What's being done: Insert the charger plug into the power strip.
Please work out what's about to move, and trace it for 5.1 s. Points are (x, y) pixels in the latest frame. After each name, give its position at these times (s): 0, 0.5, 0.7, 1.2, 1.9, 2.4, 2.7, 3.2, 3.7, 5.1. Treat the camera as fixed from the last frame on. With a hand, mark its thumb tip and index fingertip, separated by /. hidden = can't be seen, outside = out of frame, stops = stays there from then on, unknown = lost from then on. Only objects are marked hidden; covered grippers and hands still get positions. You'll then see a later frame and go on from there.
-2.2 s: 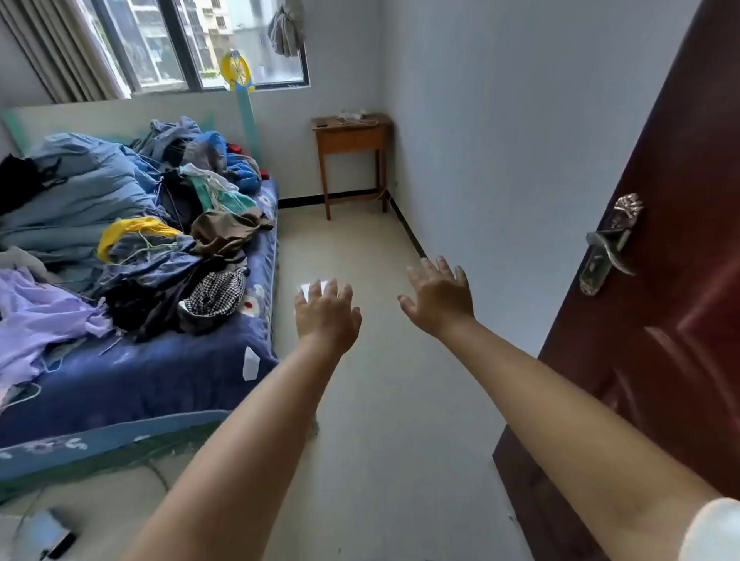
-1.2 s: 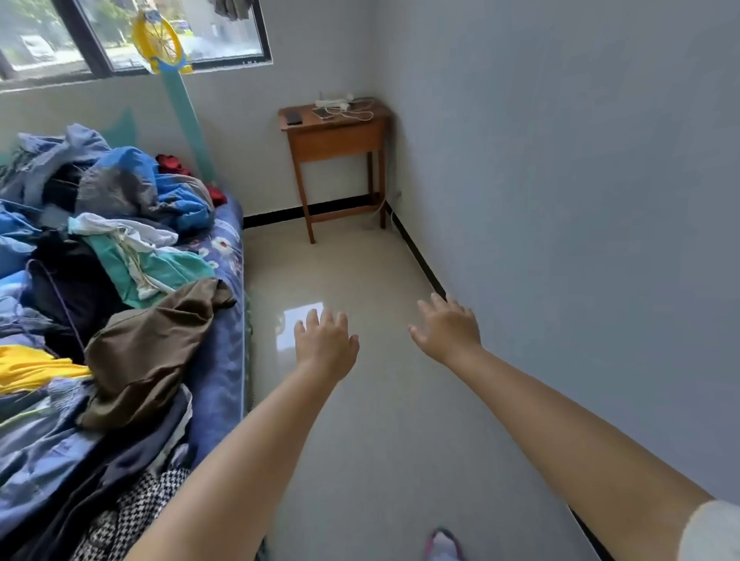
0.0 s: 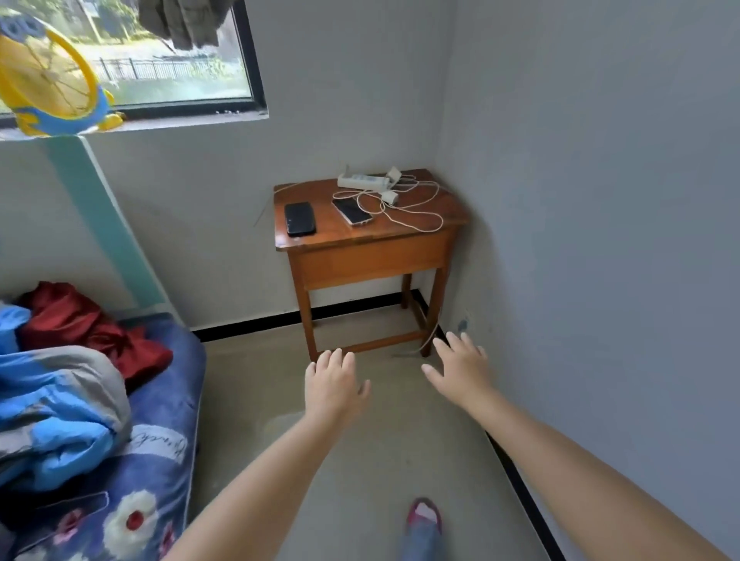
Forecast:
small off-white charger plug: (394, 175) (394, 175) (394, 175) (394, 175) (394, 175) (390, 181) (391, 180) (395, 188) (369, 169) (355, 171)
left hand: (367, 377)/(349, 353) (343, 239)/(330, 231) (335, 215)/(324, 210) (338, 195)/(331, 195) (339, 181)/(330, 197) (339, 184)/(335, 202) (340, 181)/(336, 197) (336, 198)/(333, 191) stops
right hand: (424, 361)/(434, 335) (384, 231)/(390, 221) (370, 208)/(376, 200) (389, 189)/(393, 184) (384, 175)/(385, 170) (385, 175)/(381, 168) (386, 176)/(382, 168) (391, 186)/(384, 180) (364, 162)/(362, 151) (352, 170)/(354, 163)

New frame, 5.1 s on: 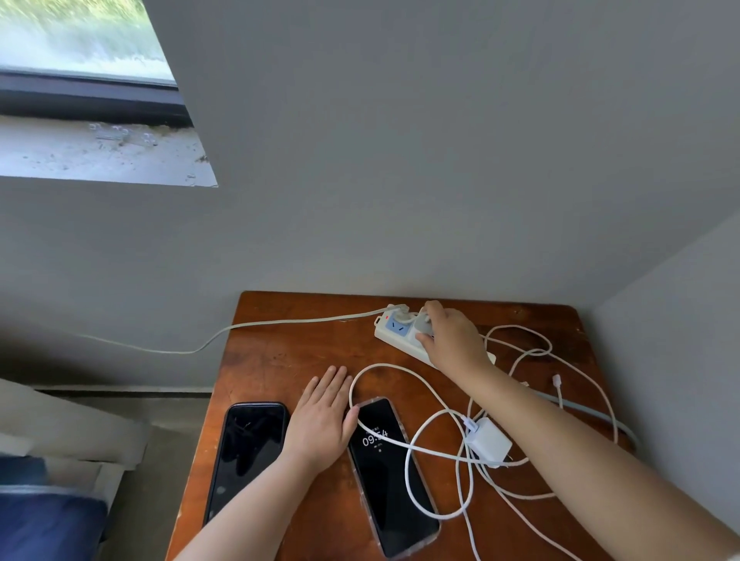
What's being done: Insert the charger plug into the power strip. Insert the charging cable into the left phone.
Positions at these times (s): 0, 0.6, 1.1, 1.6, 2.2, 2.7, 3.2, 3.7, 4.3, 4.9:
phone in clear case: (391, 477) (391, 477) (391, 477) (391, 477) (391, 477) (391, 477) (391, 477) (391, 477) (400, 492) (394, 482)
square white charger plug: (488, 442) (488, 442) (488, 442) (488, 442) (488, 442) (488, 442) (488, 442) (488, 442) (488, 442) (523, 465)
white charging cable: (428, 451) (428, 451) (428, 451) (428, 451) (428, 451) (428, 451) (428, 451) (428, 451) (428, 451) (467, 480)
left hand: (359, 400)/(352, 365) (357, 398)/(343, 362) (357, 398)/(344, 362) (358, 398)/(345, 362) (357, 398)/(345, 361) (357, 398)/(344, 363) (359, 400)/(344, 359) (390, 436)/(389, 393) (420, 472)/(397, 400) (426, 476)/(415, 424)
right hand: (416, 329)/(424, 306) (412, 329)/(417, 307) (414, 334)/(421, 307) (407, 333)/(418, 301) (407, 335)/(417, 309) (407, 335)/(416, 309) (481, 445)/(486, 421) (513, 476)/(528, 447) (543, 514)/(539, 502) (515, 507)/(511, 486)

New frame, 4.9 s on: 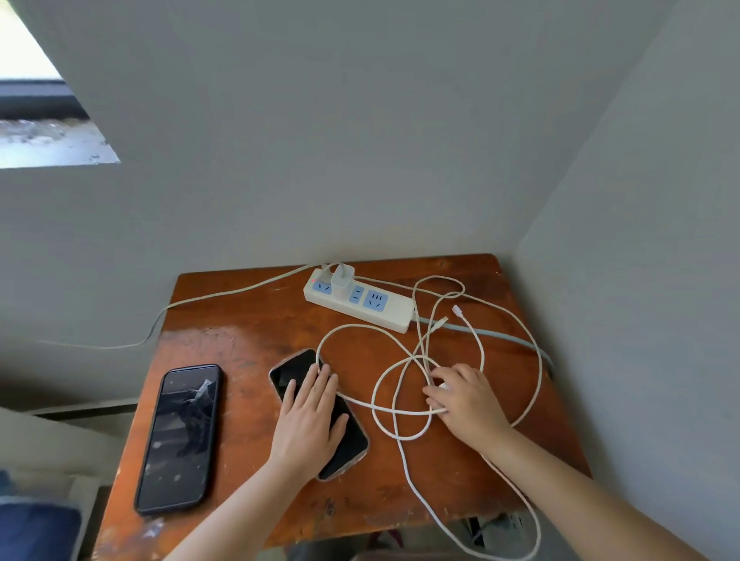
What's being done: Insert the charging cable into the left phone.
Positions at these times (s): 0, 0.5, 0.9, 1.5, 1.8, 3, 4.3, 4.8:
phone in black case: (180, 437) (180, 437) (180, 437) (180, 437) (188, 418) (192, 421) (158, 450) (160, 446)
square white charger plug: (445, 391) (509, 383) stops
off-white charging cable: (402, 453) (402, 453) (364, 453) (357, 538) (357, 538) outside outside outside
white charging cable: (395, 411) (448, 386) (446, 368) stops
left hand: (350, 406)/(338, 363) (415, 428)/(396, 403) (368, 381)/(359, 371) (235, 434)/(238, 425) (183, 457)/(205, 409) (193, 493)/(242, 408) (128, 530)/(171, 428) (139, 511)/(177, 413)
right hand: (438, 427)/(431, 408) (480, 383)/(487, 356) (449, 437)/(438, 409) (320, 448)/(317, 441) (251, 369)/(263, 349) (235, 483)/(243, 465) (184, 498)/(173, 484) (179, 461)/(183, 460)

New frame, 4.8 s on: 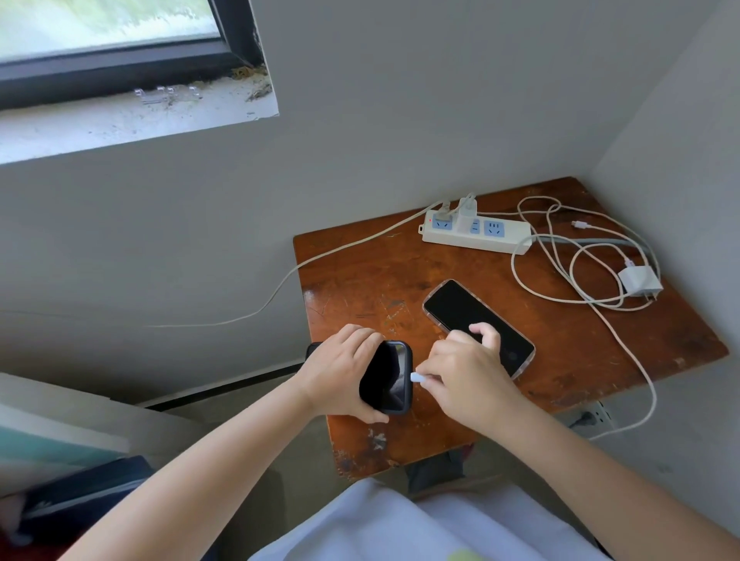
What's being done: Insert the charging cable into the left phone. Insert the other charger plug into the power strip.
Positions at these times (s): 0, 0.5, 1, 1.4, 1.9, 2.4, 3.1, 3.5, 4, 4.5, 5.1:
phone in black case: (368, 375) (355, 364) (355, 364) (379, 355) (390, 358) stops
square white charger plug: (639, 281) (639, 281) (639, 281) (639, 281) (639, 281) (639, 281) (639, 281) (639, 281) (630, 283) (601, 260) (512, 210)
off-white charging cable: (613, 431) (613, 429) (614, 425) (593, 322) stops
white charging cable: (575, 275) (575, 275) (575, 275) (575, 275) (575, 275) (575, 275) (575, 275) (575, 275) (575, 275) (568, 294) (587, 289)
left hand: (382, 424)/(376, 345) (381, 401)/(372, 323) (386, 399)/(378, 321) (389, 394)/(417, 326) (372, 387)/(431, 366) (384, 409)/(356, 341) (396, 409)/(350, 352) (509, 322)/(471, 285) (508, 308)/(471, 284) (507, 307)/(471, 282) (463, 314)/(422, 302)
right hand: (418, 373)/(417, 373) (415, 375)/(416, 372) (422, 372)/(423, 369) (447, 380)/(441, 381) (468, 369)/(475, 335) (470, 375)/(478, 351) (472, 365)/(479, 336) (619, 298)/(616, 287) (630, 256)/(629, 245) (597, 263)/(595, 242) (525, 216)/(505, 200)

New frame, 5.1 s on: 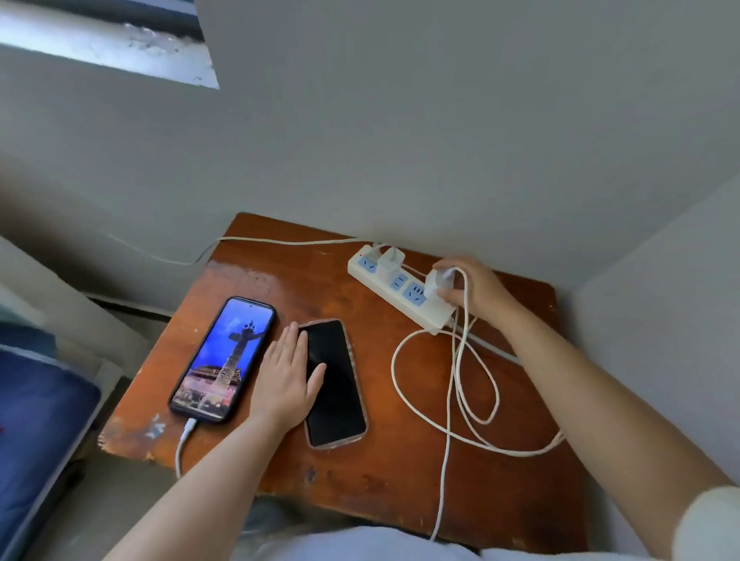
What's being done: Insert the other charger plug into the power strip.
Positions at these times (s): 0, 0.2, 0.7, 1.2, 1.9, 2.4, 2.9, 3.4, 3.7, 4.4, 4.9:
square white charger plug: (438, 283) (432, 299) (433, 299) (437, 295) (424, 275) (421, 278) (425, 276) (426, 277) (425, 272) (425, 276) (424, 278)
white charging cable: (462, 405) (457, 417) (450, 424) (452, 426) (476, 413) (469, 403) (472, 406) (462, 411) (464, 418) (484, 409) (482, 410)
right hand: (443, 295)/(433, 270) (449, 298)/(427, 291) (432, 294)/(450, 304) (433, 303)/(445, 289) (422, 272)/(422, 254) (423, 273)/(418, 259) (427, 268)/(424, 257) (430, 265)/(427, 256) (435, 266)/(432, 262) (438, 266)/(427, 251) (436, 272)/(432, 268)

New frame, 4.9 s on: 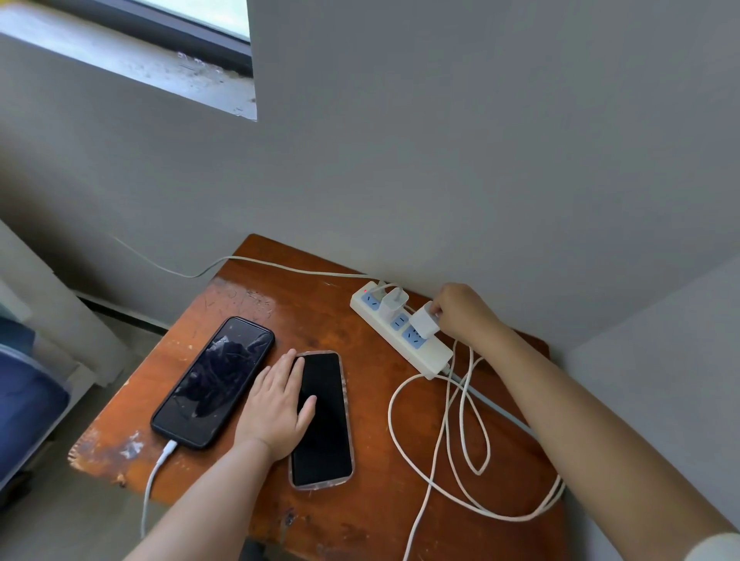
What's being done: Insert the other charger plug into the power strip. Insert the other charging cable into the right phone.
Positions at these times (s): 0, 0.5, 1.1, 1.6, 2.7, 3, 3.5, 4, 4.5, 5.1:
phone in clear case: (321, 420) (321, 420) (321, 420) (321, 420) (321, 420) (321, 420) (321, 420) (321, 420) (319, 419) (332, 404)
white charging cable: (472, 465) (473, 467) (480, 465) (463, 476) (454, 470) (457, 472) (468, 468) (467, 467) (462, 469) (422, 462)
left hand: (314, 392)/(299, 350) (314, 392)/(299, 350) (315, 389)/(300, 349) (314, 394)/(299, 349) (314, 388)/(300, 350) (315, 387)/(300, 349) (321, 402)/(323, 366) (323, 449)/(350, 406) (290, 452)/(361, 418) (325, 447)/(361, 367)
right hand: (438, 318)/(434, 313) (443, 315)/(436, 314) (430, 355)/(436, 316) (418, 344)/(421, 316) (419, 353)/(422, 325) (413, 339)/(414, 310) (539, 456)/(530, 455) (563, 454)/(564, 440) (539, 432)/(533, 412) (405, 446)/(403, 436)

